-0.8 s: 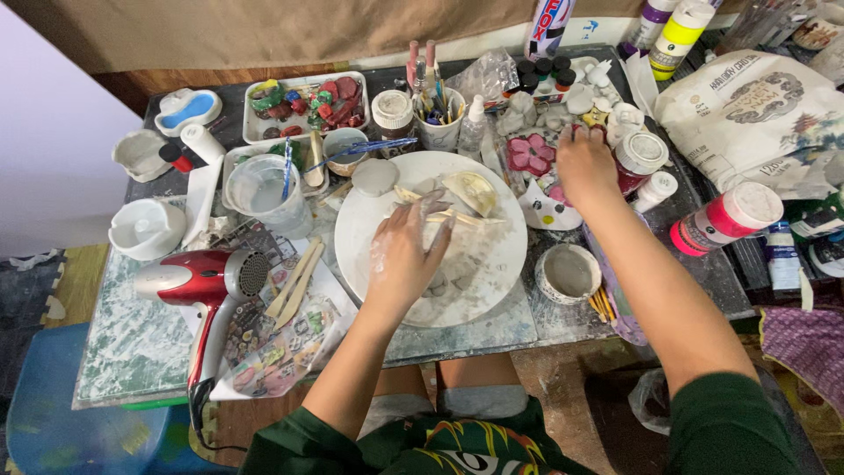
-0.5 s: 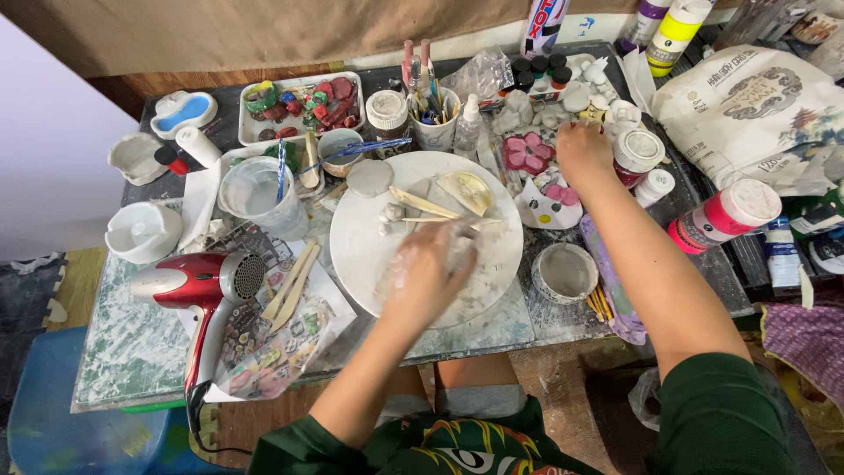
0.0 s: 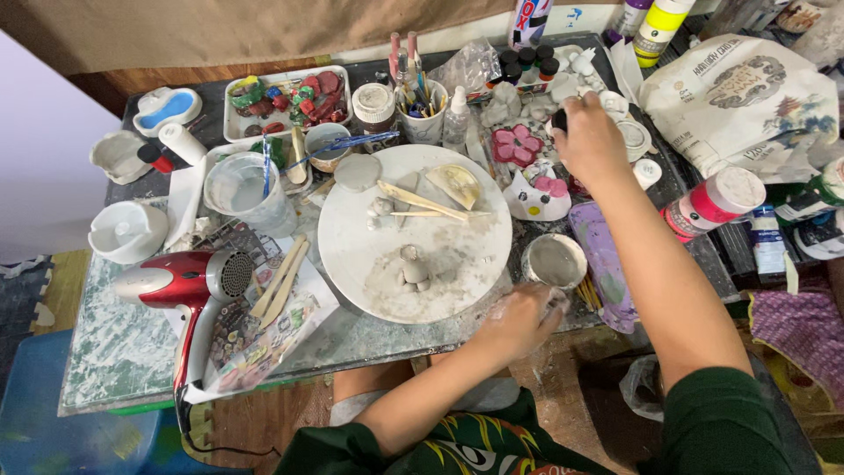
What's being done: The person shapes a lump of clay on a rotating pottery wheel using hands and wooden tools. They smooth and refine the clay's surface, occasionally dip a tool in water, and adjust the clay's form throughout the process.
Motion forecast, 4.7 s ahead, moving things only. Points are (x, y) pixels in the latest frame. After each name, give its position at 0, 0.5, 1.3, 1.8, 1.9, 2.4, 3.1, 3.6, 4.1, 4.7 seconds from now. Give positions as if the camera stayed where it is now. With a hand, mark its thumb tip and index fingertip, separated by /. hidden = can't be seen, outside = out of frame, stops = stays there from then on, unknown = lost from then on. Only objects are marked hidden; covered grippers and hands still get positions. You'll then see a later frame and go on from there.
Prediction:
small white paint bottle: hidden (512, 238) (406, 266) (401, 266) (395, 267) (390, 268) (413, 268) (435, 269) (378, 241) (372, 264)
black bottle cap: (559, 120) (544, 236) (425, 261) (427, 262) (414, 264) (410, 262) (439, 266) (470, 261) (478, 239) (481, 246)
left hand: (564, 310)/(560, 298) (506, 274)/(513, 252) (392, 256)/(419, 272) (378, 249)/(411, 272) (379, 249)/(411, 275) (375, 250)/(404, 273) (392, 253)/(409, 288) (406, 252)/(420, 291) (353, 234)/(384, 238) (354, 242)/(378, 259)
right hand: (557, 135)/(568, 109) (532, 241)/(544, 228) (403, 262)/(411, 231) (416, 280)/(397, 249) (426, 280)/(399, 257) (426, 278)/(404, 272) (447, 280)/(432, 251) (467, 266)/(476, 267) (481, 261)/(488, 230) (498, 244)/(509, 221)

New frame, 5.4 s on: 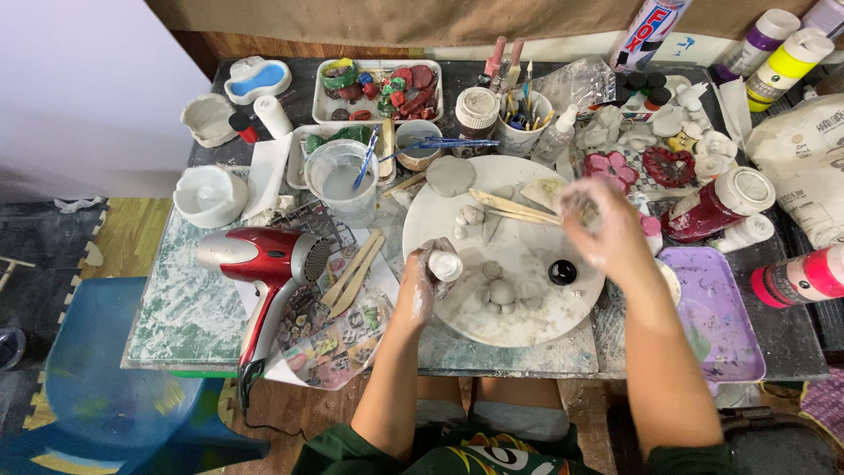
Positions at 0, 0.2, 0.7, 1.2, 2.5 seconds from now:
right hand: (559, 212)/(561, 198) (550, 142)/(555, 116) (513, 127)/(516, 107) (479, 89)/(487, 73) (409, 145)/(409, 128)

